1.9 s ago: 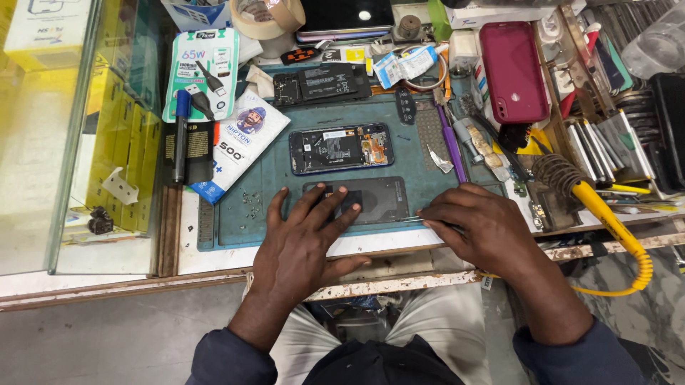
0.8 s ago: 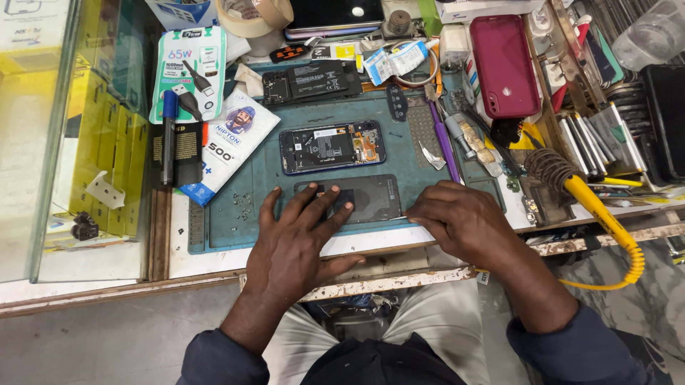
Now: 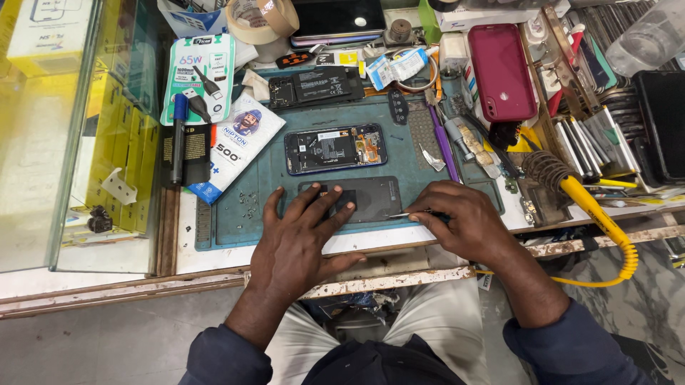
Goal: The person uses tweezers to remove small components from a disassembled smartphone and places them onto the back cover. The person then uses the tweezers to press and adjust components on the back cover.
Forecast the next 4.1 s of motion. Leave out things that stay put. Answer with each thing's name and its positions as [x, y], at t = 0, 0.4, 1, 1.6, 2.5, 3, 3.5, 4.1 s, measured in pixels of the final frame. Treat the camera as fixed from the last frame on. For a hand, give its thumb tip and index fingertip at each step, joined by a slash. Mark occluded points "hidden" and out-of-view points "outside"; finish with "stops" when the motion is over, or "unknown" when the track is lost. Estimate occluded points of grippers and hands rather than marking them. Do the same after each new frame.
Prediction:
metal tweezers: [417, 214] [418, 212] [416, 215] [422, 211] [401, 263] [429, 225] [423, 223] [414, 221]
left hand: [363, 259]/[348, 208] [364, 259]/[348, 208] [364, 259]/[348, 208] [364, 257]/[349, 207] [376, 270]/[366, 262] [246, 218]/[251, 209] [310, 225]/[305, 212] [313, 223]/[309, 209]
right hand: [415, 218]/[414, 212] [416, 218]/[414, 210] [418, 220]/[416, 212] [417, 213]/[420, 208] [402, 272]/[395, 258] [431, 232]/[424, 219] [425, 227]/[421, 219] [424, 223]/[416, 217]

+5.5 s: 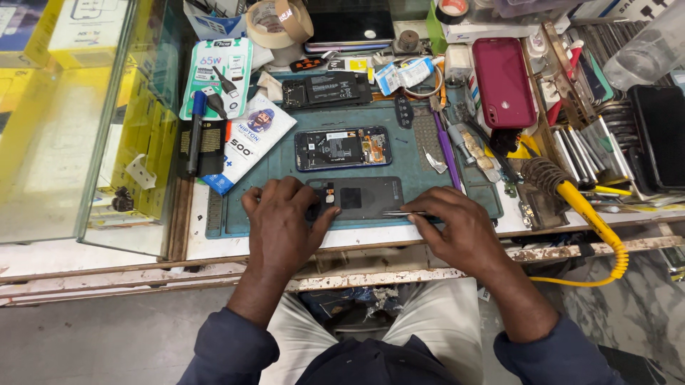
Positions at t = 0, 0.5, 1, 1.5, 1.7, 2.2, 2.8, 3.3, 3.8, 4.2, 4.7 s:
metal tweezers: [413, 214] [392, 217] [386, 218] [392, 216] [390, 216] [386, 218] [390, 223] [380, 265] [387, 228] [387, 213] [395, 213]
dark grey phone back cover: [355, 199] [355, 199] [355, 199] [355, 199] [355, 199] [355, 199] [355, 199] [355, 199] [355, 199] [355, 199] [371, 201]
left hand: [335, 213]/[317, 204] [338, 216]/[316, 202] [338, 217]/[315, 204] [338, 216]/[315, 203] [337, 216]/[315, 202] [336, 217]/[315, 205] [345, 233]/[330, 209] [304, 266]/[311, 263] [241, 217]/[250, 210] [290, 218]/[297, 199] [316, 219]/[322, 200]
right hand: [412, 217]/[409, 209] [398, 222]/[393, 214] [395, 221]/[386, 216] [397, 223]/[390, 213] [396, 223]/[388, 213] [391, 220]/[387, 215] [393, 227]/[387, 219] [384, 274]/[376, 261] [383, 236]/[375, 223] [390, 221]/[381, 203] [405, 222]/[391, 205]

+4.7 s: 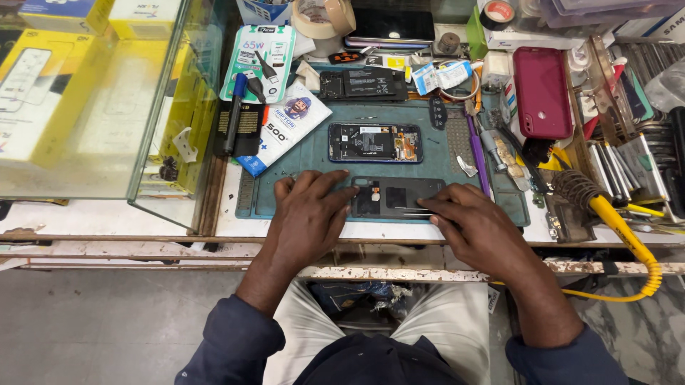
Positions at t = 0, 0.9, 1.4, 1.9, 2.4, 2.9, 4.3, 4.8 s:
metal tweezers: [424, 212] [397, 212] [388, 212] [384, 212] [382, 211] [387, 212] [376, 210] [376, 210]
right hand: [433, 221]/[421, 203] [414, 223]/[399, 210] [407, 224]/[391, 210] [405, 225]/[387, 212] [405, 224]/[385, 209] [402, 222]/[388, 207] [397, 221]/[377, 209] [398, 222]/[377, 207]

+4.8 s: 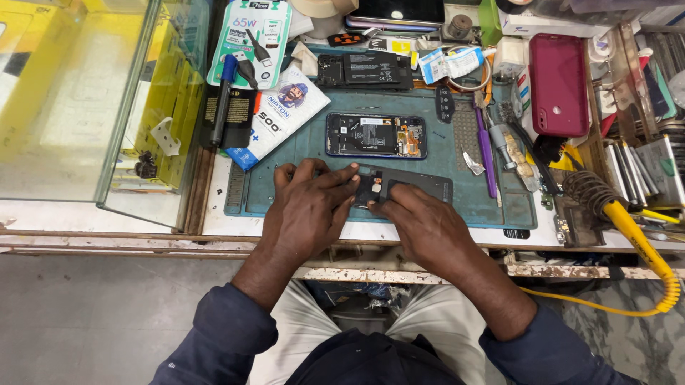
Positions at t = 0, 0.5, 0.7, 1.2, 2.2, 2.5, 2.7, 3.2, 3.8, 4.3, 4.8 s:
metal tweezers: [375, 209] [377, 208] [379, 209] [387, 210] [382, 205] [383, 204] [397, 197] [412, 189] [407, 194] [384, 207] [396, 199]
left hand: [349, 203]/[355, 183] [350, 203]/[356, 185] [350, 202]/[356, 184] [352, 202]/[356, 182] [351, 202]/[355, 181] [351, 202]/[356, 182] [356, 208]/[356, 201] [361, 204]/[356, 208] [350, 198]/[348, 192] [365, 217]/[358, 204] [302, 183]/[310, 178]
right hand: [397, 222]/[376, 206] [390, 217]/[377, 203] [393, 219]/[384, 205] [392, 219]/[384, 206] [390, 207]/[381, 199] [391, 205]/[382, 198] [400, 199]/[393, 187] [411, 192]/[409, 175] [404, 198]/[400, 182] [383, 212]/[380, 202] [398, 205]/[393, 191]

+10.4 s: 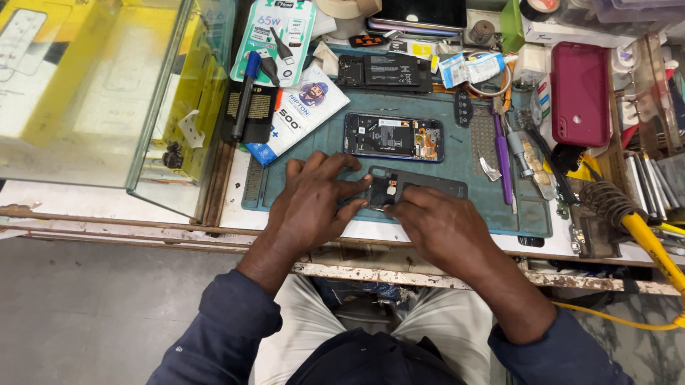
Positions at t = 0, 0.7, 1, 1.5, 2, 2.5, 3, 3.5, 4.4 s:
metal tweezers: [390, 211] [384, 209] [385, 209] [396, 211] [398, 211] [401, 214] [450, 199] [514, 216] [429, 229]
left hand: [361, 209]/[367, 184] [360, 209]/[367, 184] [359, 208]/[367, 184] [361, 208]/[368, 183] [362, 205]/[366, 186] [373, 214]/[367, 208] [304, 182]/[297, 183] [336, 192]/[337, 184] [359, 196]/[367, 176]
right hand: [402, 223]/[395, 215] [397, 220]/[386, 210] [396, 219]/[386, 212] [396, 219]/[395, 208] [395, 217]/[394, 206] [386, 222]/[388, 207] [446, 202]/[449, 187] [501, 204]/[515, 172] [398, 225]/[407, 217]

